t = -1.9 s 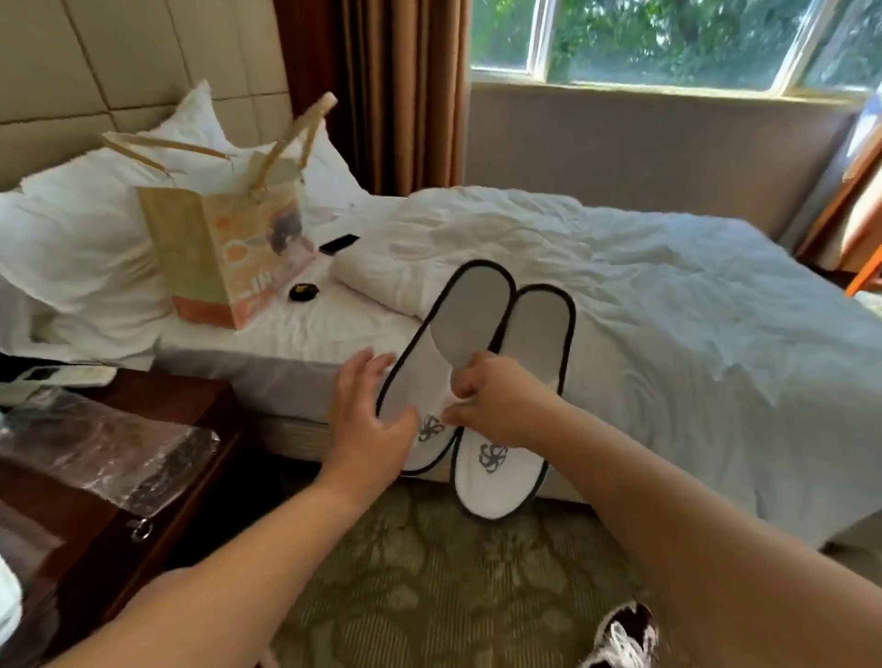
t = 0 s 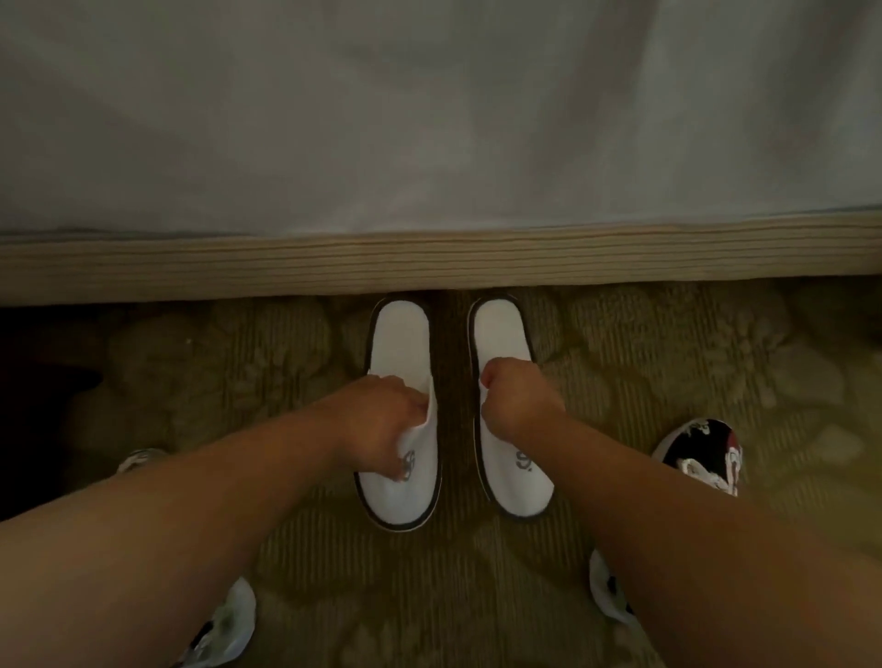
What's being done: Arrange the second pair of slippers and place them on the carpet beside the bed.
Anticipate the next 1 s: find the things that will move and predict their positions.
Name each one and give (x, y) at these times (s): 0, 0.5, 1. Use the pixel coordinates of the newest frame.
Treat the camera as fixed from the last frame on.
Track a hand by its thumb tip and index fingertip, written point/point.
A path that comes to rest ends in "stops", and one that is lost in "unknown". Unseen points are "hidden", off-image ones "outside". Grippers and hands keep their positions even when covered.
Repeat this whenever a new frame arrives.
white slipper with dark trim: (401, 410) (419, 412) (436, 413)
white slipper with dark trim: (509, 406) (491, 413) (502, 417)
left hand: (414, 467)/(416, 421) (433, 456)/(438, 417) (447, 460)/(447, 427)
right hand: (497, 396)/(488, 380) (450, 417)/(469, 402) (507, 464)/(475, 394)

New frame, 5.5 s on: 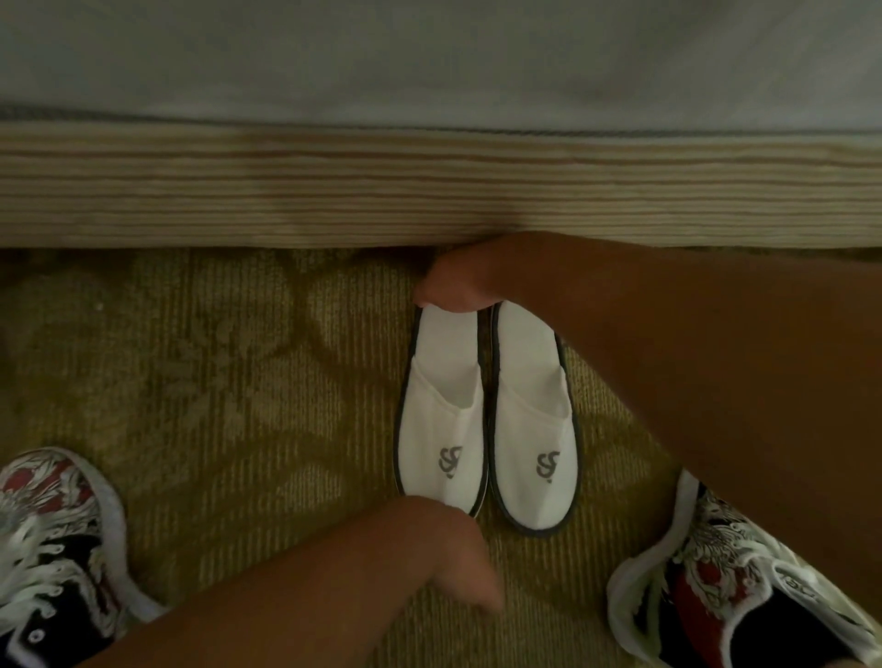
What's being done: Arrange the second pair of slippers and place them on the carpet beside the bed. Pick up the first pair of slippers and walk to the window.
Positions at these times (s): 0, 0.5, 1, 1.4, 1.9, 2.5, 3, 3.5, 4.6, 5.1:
white slipper with dark trim: (444, 402) (449, 404) (453, 404) (453, 404) (437, 448) (437, 448) (437, 448) (437, 448) hidden hidden
left hand: (499, 593)/(468, 556) (506, 598)/(468, 565) (512, 597)/(474, 561) (508, 602)/(472, 571) (491, 573)/(448, 504) unknown

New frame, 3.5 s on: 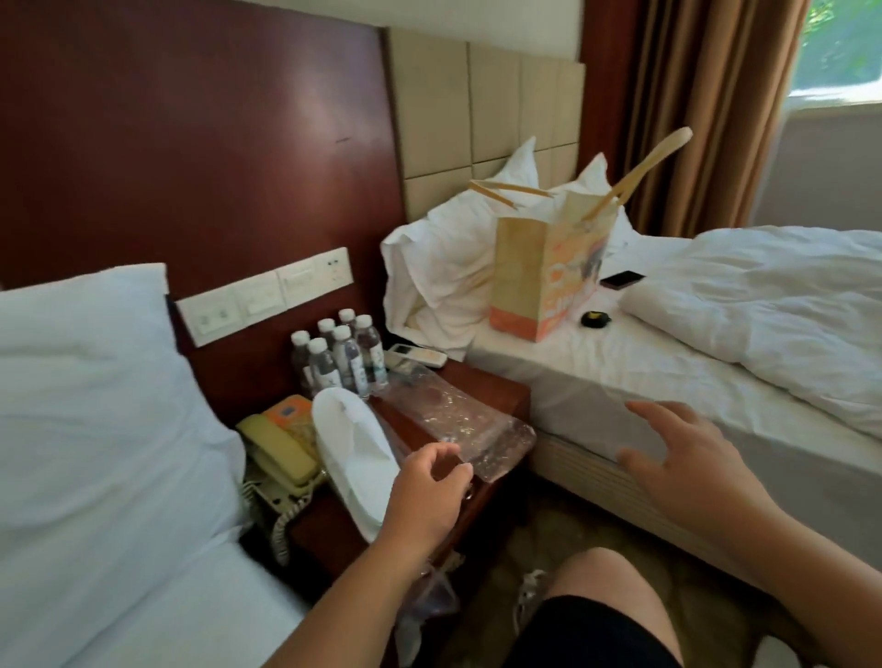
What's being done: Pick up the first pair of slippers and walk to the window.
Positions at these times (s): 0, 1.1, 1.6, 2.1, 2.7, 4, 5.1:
all-white slipper with logo: (356, 455) (374, 443) (440, 375) (537, 373) (625, 370) (669, 342) (695, 282)
all-white slipper with logo: hidden (353, 459) (394, 384) (470, 387) (511, 371) (607, 334) (637, 244)
left hand: (469, 462)/(463, 449) (359, 461)/(345, 466) (431, 425)/(409, 402) (480, 398)/(467, 386) (497, 384)/(470, 354) (601, 366)/(598, 384) (625, 288)/(659, 234)
right hand: (615, 447)/(624, 397) (450, 456)/(456, 408) (444, 413)/(479, 372) (561, 361)/(565, 350) (662, 363)/(674, 343) (647, 373)/(634, 396) (704, 251)/(679, 221)

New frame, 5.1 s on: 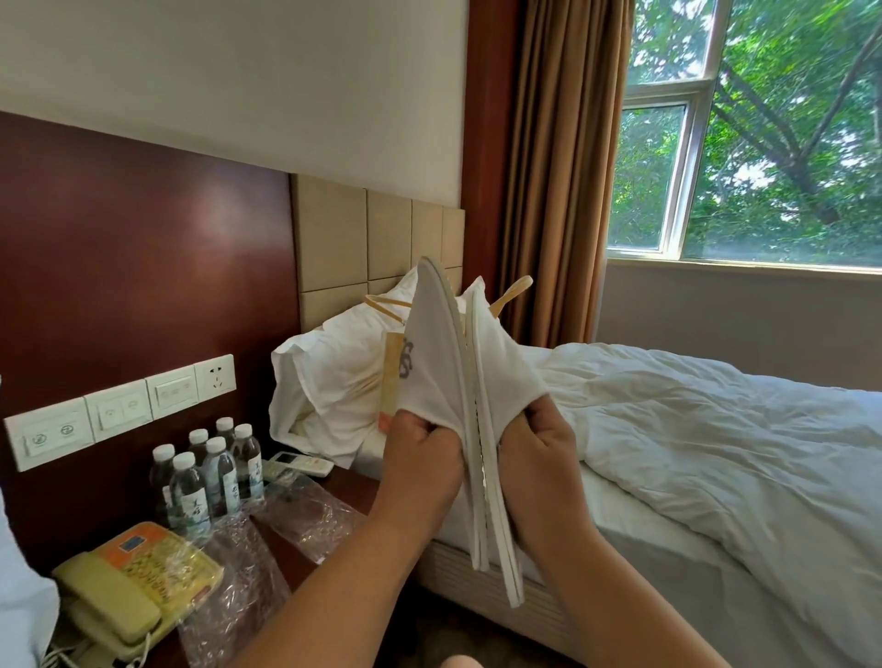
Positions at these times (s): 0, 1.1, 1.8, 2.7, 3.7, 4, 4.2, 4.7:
all-white slipper with logo: (499, 420) (544, 450) (535, 444) (559, 453) (562, 390) (573, 396) (582, 394) (667, 381)
all-white slipper with logo: (441, 406) (420, 461) (434, 452) (461, 466) (552, 506) (570, 516) (576, 514) (681, 491)
left hand: (450, 426)/(470, 388) (440, 463)/(447, 470) (453, 471)/(446, 455) (486, 486)/(488, 472) (423, 372)/(447, 390) (426, 383)/(457, 429) (435, 382)/(460, 416) (519, 366)/(539, 403)
right hand: (498, 401)/(480, 381) (521, 448)/(521, 406) (513, 445)/(510, 426) (483, 486)/(505, 456) (566, 445)/(543, 442) (587, 452)/(565, 459) (590, 449)/(573, 453) (685, 425)/(692, 432)

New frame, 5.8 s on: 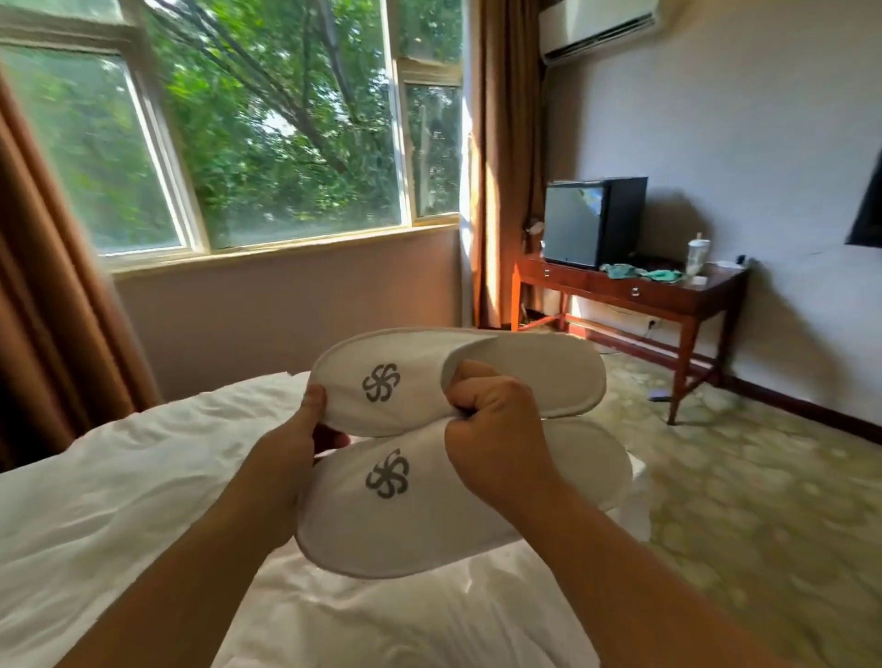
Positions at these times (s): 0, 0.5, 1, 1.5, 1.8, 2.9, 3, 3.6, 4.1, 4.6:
all-white slipper with logo: (452, 380) (687, 248) outside outside (868, 148) (819, 166) (793, 170) (699, 168) (625, 174) (552, 180)
all-white slipper with logo: (452, 496) (715, 355) outside outside (867, 205) (834, 194) (808, 196) (708, 183) (637, 189) (567, 193)
left hand: (311, 381)/(349, 419) (515, 264)/(538, 326) (680, 195)/(698, 263) (723, 180)/(739, 230) (728, 167)/(740, 206) (739, 178)/(743, 200) (720, 183)/(726, 205) (647, 177)/(650, 191) (588, 177)/(591, 188) (521, 187)/(528, 196)
right hand: (456, 420)/(443, 430) (722, 273)/(722, 290) outside outside (877, 164)/(859, 163) (823, 174)/(809, 168) (799, 176)/(785, 173) (700, 174)/(697, 167) (632, 179)/(625, 176) (564, 183)/(560, 182)

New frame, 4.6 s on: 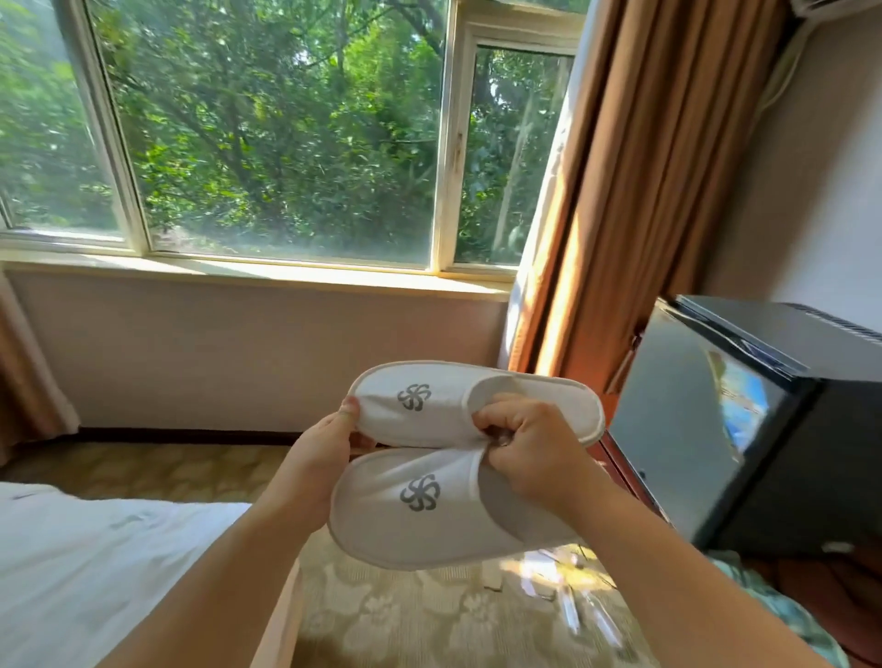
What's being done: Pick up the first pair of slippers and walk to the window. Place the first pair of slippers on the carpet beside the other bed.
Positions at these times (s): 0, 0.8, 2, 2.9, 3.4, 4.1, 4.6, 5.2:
all-white slipper with logo: (471, 406) (407, 295) (272, 251) (194, 272) (130, 272) (89, 317) (110, 376) (153, 468)
all-white slipper with logo: (466, 507) (405, 336) (276, 264) (169, 271) (93, 272) (35, 315) (66, 378) (112, 475)
left hand: (349, 394)/(377, 424) (340, 299)/(354, 312) (222, 261)/(226, 266) (188, 260)/(179, 264) (109, 264)/(106, 271) (65, 322)/(61, 322) (83, 385)/(80, 386) (128, 474)/(125, 481)
right hand: (495, 447)/(471, 445) (414, 310)/(404, 300) (272, 249)/(265, 254) (177, 262)/(153, 265) (112, 265)/(105, 271) (71, 310)/(58, 316) (104, 365)/(91, 376) (140, 467)/(137, 475)

